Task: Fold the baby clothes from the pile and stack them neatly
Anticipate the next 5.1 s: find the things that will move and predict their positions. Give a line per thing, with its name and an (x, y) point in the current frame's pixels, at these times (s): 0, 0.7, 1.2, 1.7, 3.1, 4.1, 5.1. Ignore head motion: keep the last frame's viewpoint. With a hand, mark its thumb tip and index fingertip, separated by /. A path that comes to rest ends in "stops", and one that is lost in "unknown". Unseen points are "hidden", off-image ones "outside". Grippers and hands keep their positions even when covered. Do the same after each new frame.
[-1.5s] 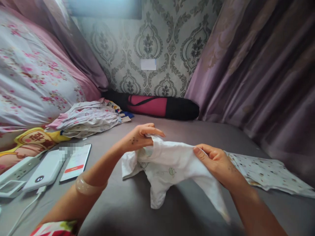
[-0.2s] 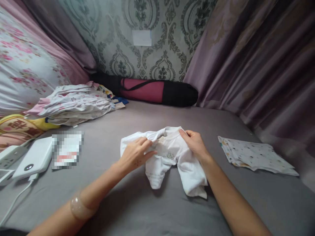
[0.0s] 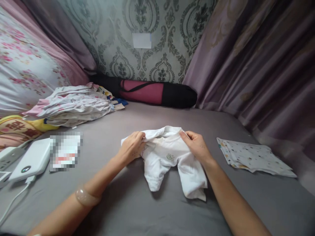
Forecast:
white baby shirt with bear print: (163, 154) (163, 157) (162, 154) (161, 133) (169, 121) (172, 113) outside
left hand: (145, 142)/(145, 140) (146, 137)/(144, 139) (150, 129)/(149, 133) (148, 94)/(146, 96) unknown
right hand: (180, 132)/(179, 139) (179, 138)/(179, 144) (183, 137)/(182, 140) (193, 104)/(188, 104) (202, 96)/(195, 96) (207, 81)/(201, 88) unknown

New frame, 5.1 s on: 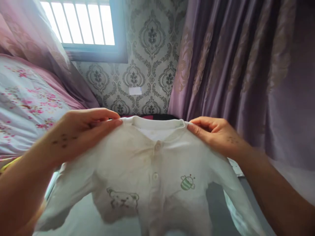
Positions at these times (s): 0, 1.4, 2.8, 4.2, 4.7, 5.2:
white baby shirt with bear print: (154, 184) (153, 174) (155, 168) (156, 168) (156, 169) (155, 165)
left hand: (118, 126)/(120, 126) (142, 145)/(141, 147) (155, 145)/(156, 144) (174, 152)/(171, 147) (179, 155)/(171, 147) (180, 158)/(179, 160)
right hand: (189, 127)/(185, 130) (164, 146)/(165, 148) (185, 159)/(188, 163) (197, 152)/(196, 153) stops

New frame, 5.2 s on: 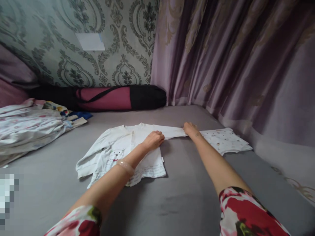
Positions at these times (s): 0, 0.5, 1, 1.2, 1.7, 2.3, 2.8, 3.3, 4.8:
white baby shirt with bear print: (135, 151) (135, 150) (136, 151) (136, 151) (137, 152) (131, 155) (131, 155) (128, 155) (134, 151)
left hand: (164, 141)/(163, 142) (161, 142)/(163, 143) (155, 134)/(156, 129) (155, 134)/(155, 128) (156, 134)/(154, 127) (101, 144)/(101, 139) (86, 163)/(81, 164) (78, 151)/(80, 149) (64, 137)/(64, 137)
right hand: (185, 128)/(185, 128) (187, 128)/(185, 128) (170, 129)/(169, 128) (155, 136)/(155, 129) (174, 133)/(173, 127) (138, 132)/(142, 125) (119, 135)/(120, 128) unknown

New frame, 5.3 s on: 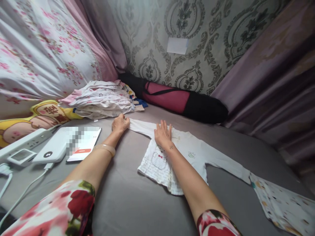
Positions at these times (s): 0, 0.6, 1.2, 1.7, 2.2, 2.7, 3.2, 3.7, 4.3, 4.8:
white baby shirt with bear print: (174, 156) (174, 156) (176, 162) (177, 162) (176, 159) (176, 160) (176, 163) (179, 165) (179, 162) (179, 163)
left hand: (127, 118)/(125, 118) (127, 118)/(125, 118) (141, 171)/(141, 161) (136, 167)/(143, 161) (137, 171)/(144, 171) (136, 172)/(135, 176) (137, 161)/(134, 171) (163, 183)/(161, 178) (175, 194)/(173, 194) (177, 197)/(175, 194)
right hand: (155, 130)/(156, 124) (152, 128)/(153, 123) (152, 180)/(152, 159) (150, 181)/(152, 161) (147, 157)/(149, 145) (145, 152)/(147, 140) (137, 186)/(142, 165) (205, 195)/(199, 192) (206, 198)/(208, 207) (209, 199)/(210, 208)

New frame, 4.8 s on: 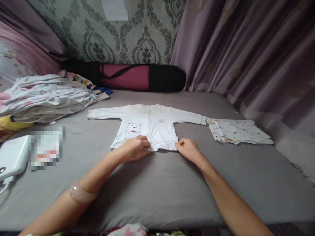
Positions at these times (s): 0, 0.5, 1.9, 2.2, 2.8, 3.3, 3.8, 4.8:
left hand: (150, 151)/(150, 151) (148, 146)/(147, 151) (147, 143)/(152, 133) (144, 143)/(150, 133) (149, 141)/(152, 134) (180, 151)/(177, 147) (174, 149)/(176, 150) (157, 133)/(153, 126)
right hand: (177, 144)/(178, 149) (177, 144)/(178, 149) (156, 128)/(156, 119) (154, 143)/(152, 130) (166, 141)/(160, 143) (177, 123)/(174, 123) (177, 121)/(176, 122) (160, 129)/(161, 121)

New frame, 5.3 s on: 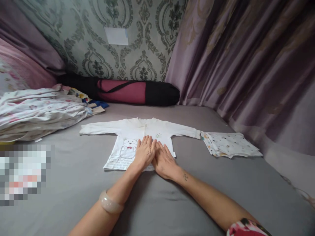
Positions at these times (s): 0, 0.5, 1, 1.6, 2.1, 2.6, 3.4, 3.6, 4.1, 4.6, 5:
left hand: (154, 145)/(154, 139) (155, 144)/(155, 137) (155, 146)/(156, 144) (166, 131)/(166, 125) (171, 135)/(168, 122) unknown
right hand: (151, 159)/(151, 144) (191, 126)/(186, 124) (197, 132)/(194, 130) (195, 118)/(195, 119) (186, 110)/(187, 113) (180, 111)/(179, 113) (186, 113)/(174, 114) (177, 115)/(170, 117) (161, 128)/(164, 122) (160, 127)/(164, 121) (156, 127)/(161, 122)

